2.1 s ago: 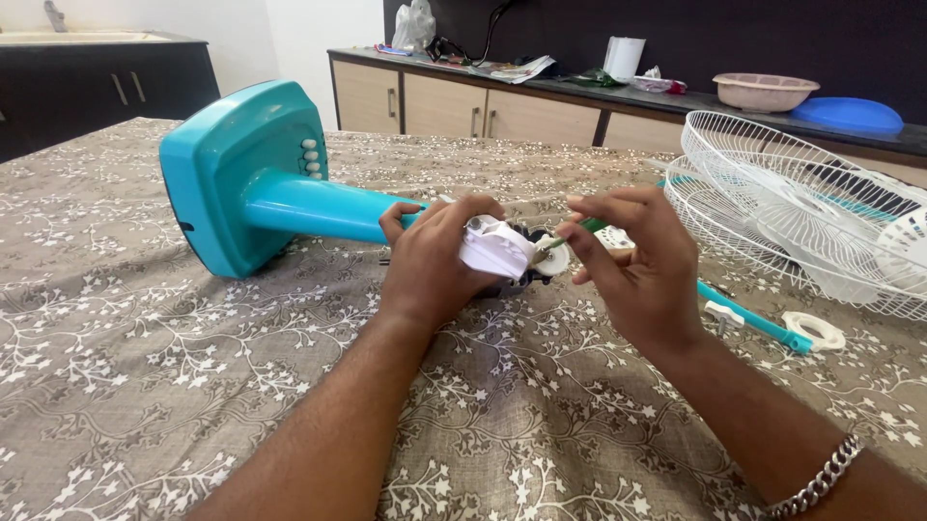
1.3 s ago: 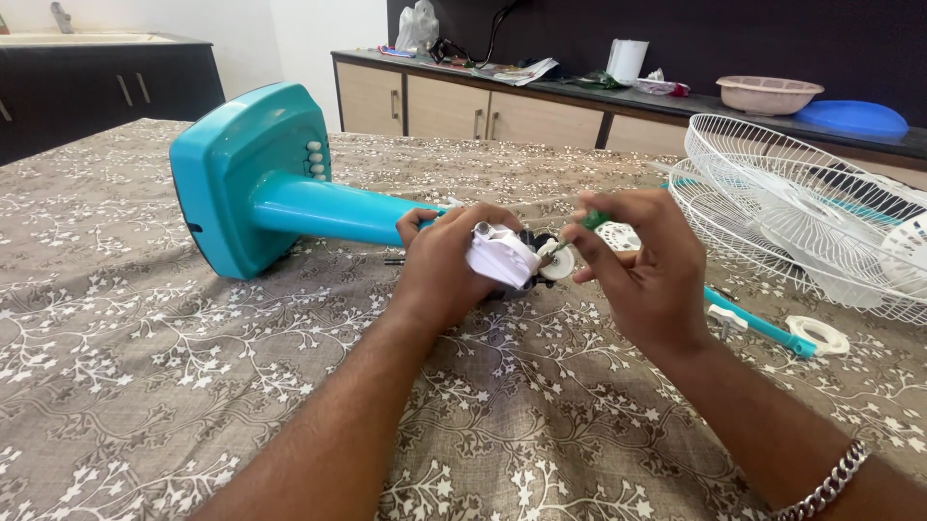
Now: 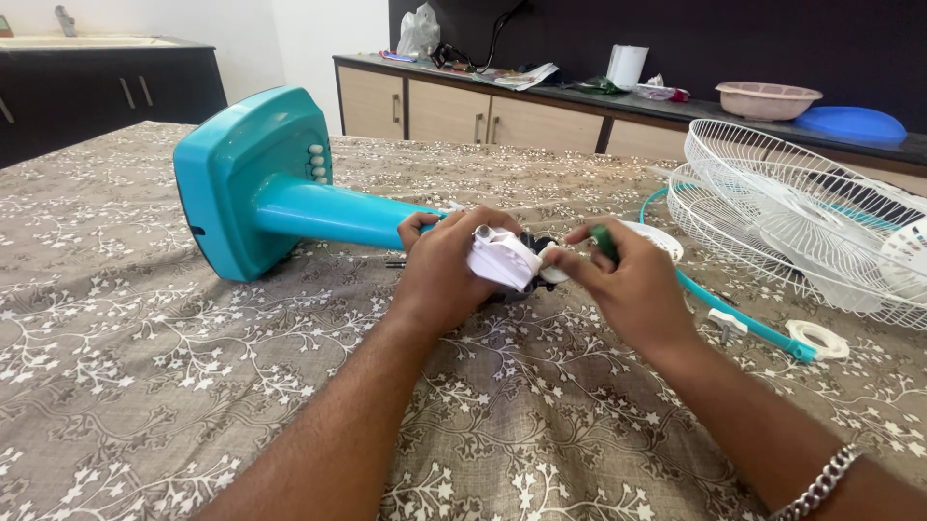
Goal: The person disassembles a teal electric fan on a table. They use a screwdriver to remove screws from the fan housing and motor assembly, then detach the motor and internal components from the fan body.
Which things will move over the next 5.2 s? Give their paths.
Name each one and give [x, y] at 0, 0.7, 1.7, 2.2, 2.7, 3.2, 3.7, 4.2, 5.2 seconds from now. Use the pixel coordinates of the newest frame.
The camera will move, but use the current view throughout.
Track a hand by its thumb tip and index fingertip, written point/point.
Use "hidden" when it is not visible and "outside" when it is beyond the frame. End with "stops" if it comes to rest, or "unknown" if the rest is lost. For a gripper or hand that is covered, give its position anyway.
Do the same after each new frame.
green-handled screwdriver: [604, 243] [582, 264] [717, 270] [708, 276] [620, 258] [621, 249] [595, 293] [585, 312] [592, 313]
fan motor with black gearbox: [532, 265] [529, 266] [536, 263] [535, 263] [535, 262] [527, 266] [514, 259] [501, 272] [514, 277]
white plastic neck bracket: [501, 258] [503, 257] [500, 256] [498, 255] [491, 253] [482, 248] [466, 246] [428, 324] [428, 324]
left hand: [516, 275]/[511, 229] [518, 272]/[511, 231] [519, 277]/[512, 228] [520, 279]/[511, 231] [529, 285]/[507, 227] [518, 272]/[495, 223] [461, 246]/[461, 210] [396, 222]/[404, 244] [396, 196]/[400, 244]
right hand: [555, 257]/[574, 249] [548, 262]/[554, 252] [680, 298]/[684, 294] [677, 294]/[675, 291] [575, 267]/[574, 253] [584, 240]/[574, 254] [565, 239]/[544, 271] [554, 236]/[531, 248] [557, 244]/[549, 255]

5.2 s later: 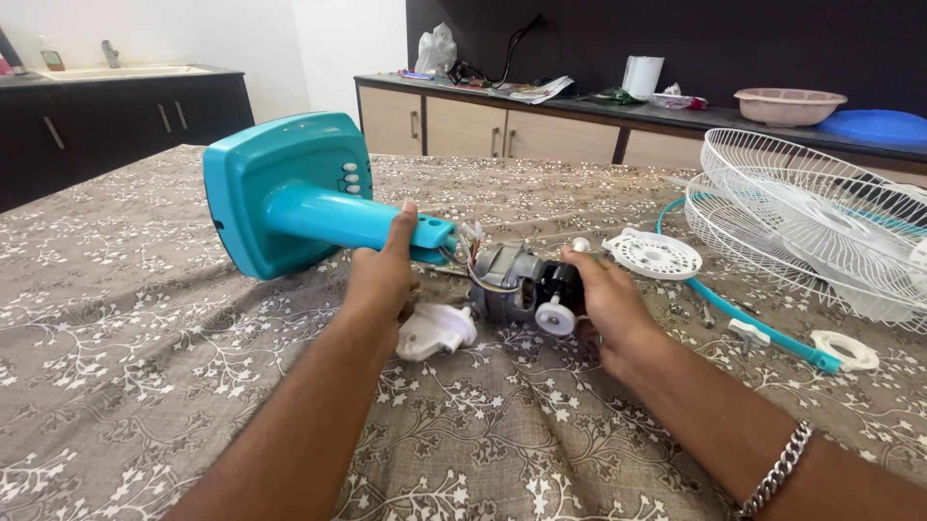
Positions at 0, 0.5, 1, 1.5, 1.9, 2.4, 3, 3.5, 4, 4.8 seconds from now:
teal fan base with stem: [303, 203] [300, 210] [305, 224] stops
green-handled screwdriver: [605, 321] [608, 322] [606, 326] [598, 298] [617, 250] [594, 194] [572, 214] [553, 200] [548, 196] [535, 200]
fan motor with black gearbox: [526, 287] [548, 267] [537, 264] [526, 254] [521, 248] [539, 270] [534, 258] stops
left hand: [410, 211]/[415, 257] [417, 229]/[421, 251] [517, 310]/[465, 208] [527, 303]/[507, 221] [532, 298]/[503, 211] [531, 314]/[531, 229] [531, 313]/[527, 216] [538, 306]/[521, 214] [540, 302]/[513, 230] [538, 303]/[515, 234]
right hand: [568, 253]/[560, 265] [597, 248]/[589, 262] [589, 249]/[574, 262] [584, 250]/[566, 251] [634, 213]/[609, 242] [591, 191]/[585, 184] [556, 217]/[566, 205] [536, 210]/[542, 186] [545, 202]/[546, 150] [529, 191]/[520, 157]

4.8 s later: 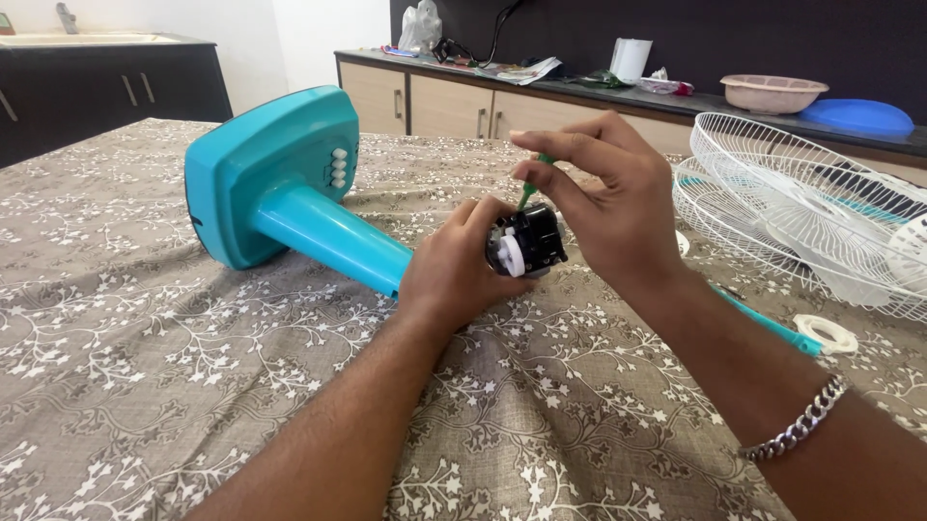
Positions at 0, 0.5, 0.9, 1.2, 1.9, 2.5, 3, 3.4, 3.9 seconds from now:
green-handled screwdriver: [533, 179] [532, 183] [535, 186] [528, 197] [541, 175] [535, 185] [538, 206] [532, 221] [538, 242]
right hand: [527, 170]/[520, 132] [528, 191]/[524, 158] [530, 196]/[525, 157] [525, 191]/[522, 164] [533, 185]/[534, 139] [529, 195]/[528, 156] [540, 220]/[545, 189] [538, 241]/[541, 215] [533, 252]/[540, 228]

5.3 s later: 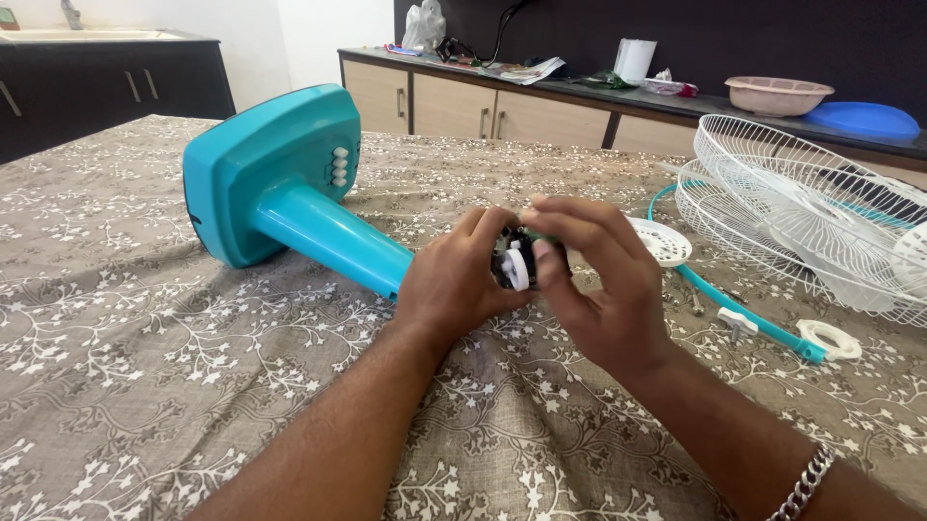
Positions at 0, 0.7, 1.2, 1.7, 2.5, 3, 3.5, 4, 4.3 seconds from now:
green-handled screwdriver: [533, 234] [531, 241] [533, 246] [540, 237] [535, 244] [546, 233] [599, 190] [617, 198] [625, 194]
fan motor with black gearbox: [519, 258] [518, 258] [526, 249] [524, 259] [523, 258] [527, 260] [533, 258] [538, 265] [539, 263]
left hand: [534, 297]/[510, 226] [532, 292]/[512, 219] [533, 298]/[517, 221] [534, 303]/[517, 218] [531, 302]/[520, 225] [530, 307]/[520, 224] [527, 293]/[524, 231] [523, 294]/[538, 239] [533, 306]/[538, 225]
right hand: [539, 252]/[536, 224] [531, 264]/[525, 237] [527, 258]/[527, 237] [526, 255]/[529, 218] [525, 256]/[519, 237] [531, 248]/[541, 202] [594, 201]/[582, 181] [601, 207]/[606, 201] [614, 209]/[619, 191]

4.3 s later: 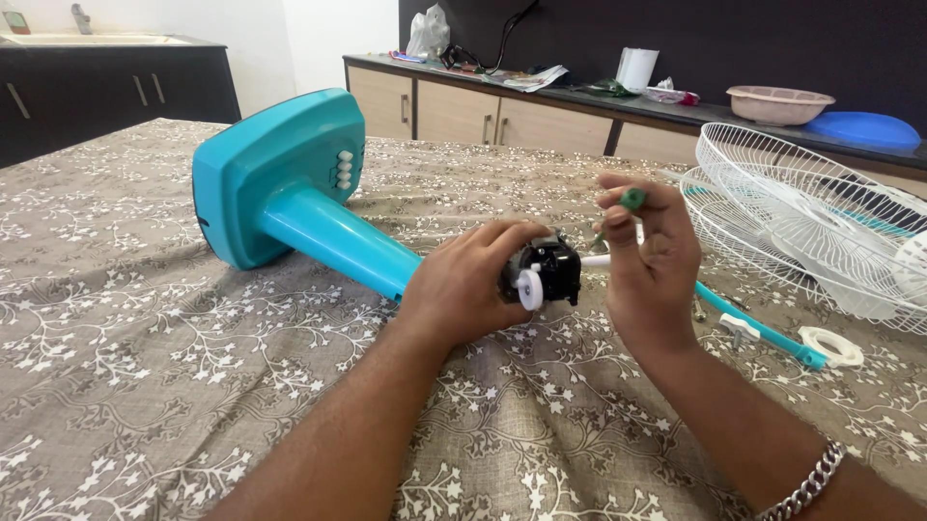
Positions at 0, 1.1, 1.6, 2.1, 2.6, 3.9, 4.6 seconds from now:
green-handled screwdriver: [627, 203] [579, 238] [574, 238] [567, 244] [571, 231] [568, 243] [571, 242]
right hand: [616, 217]/[621, 200] [562, 253]/[585, 233] [571, 248]/[580, 224] [557, 260]/[565, 221] [567, 244]/[584, 216] [556, 254]/[563, 223] [558, 256]/[569, 215]

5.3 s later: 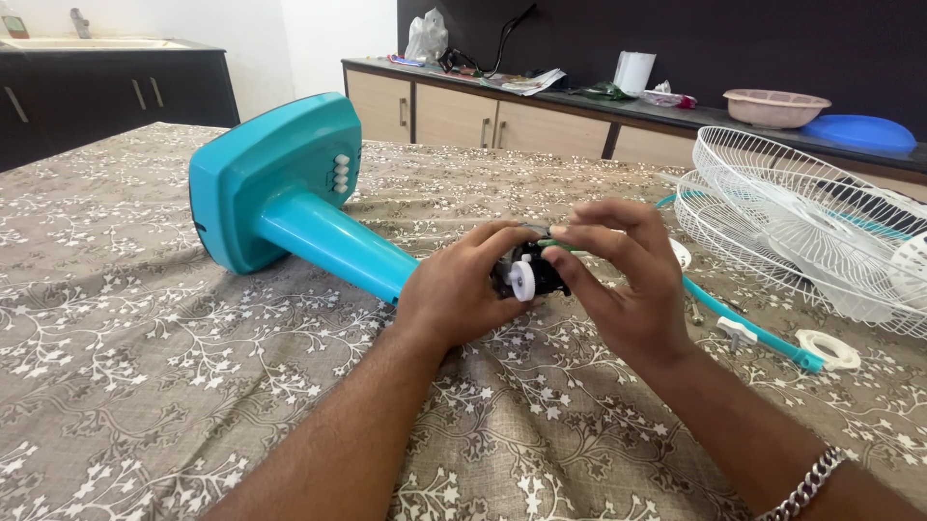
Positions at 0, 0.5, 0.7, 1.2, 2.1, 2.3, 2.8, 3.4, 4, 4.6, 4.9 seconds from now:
green-handled screwdriver: [559, 243] [636, 206] [625, 219] [552, 219] [536, 213] [558, 201] [704, 257] [716, 289] [702, 283] [619, 242] [610, 244]
left hand: [533, 308]/[531, 234] [529, 308]/[525, 239] [530, 308]/[516, 228] [518, 307]/[501, 213] [524, 309]/[502, 213] [527, 309]/[505, 214] [529, 302]/[506, 214] [530, 305]/[508, 215] [529, 307]/[510, 221] [525, 315]/[537, 233] [535, 317]/[540, 239]
right hand: [561, 260]/[563, 226] [625, 219]/[612, 200] [579, 214]/[588, 224] [524, 248]/[550, 247] [532, 253]/[548, 222] [549, 238]/[568, 223] [670, 280]/[692, 286] [684, 309]/[705, 315] [671, 303]/[692, 309] [599, 242]/[593, 273] [593, 250]/[582, 259]

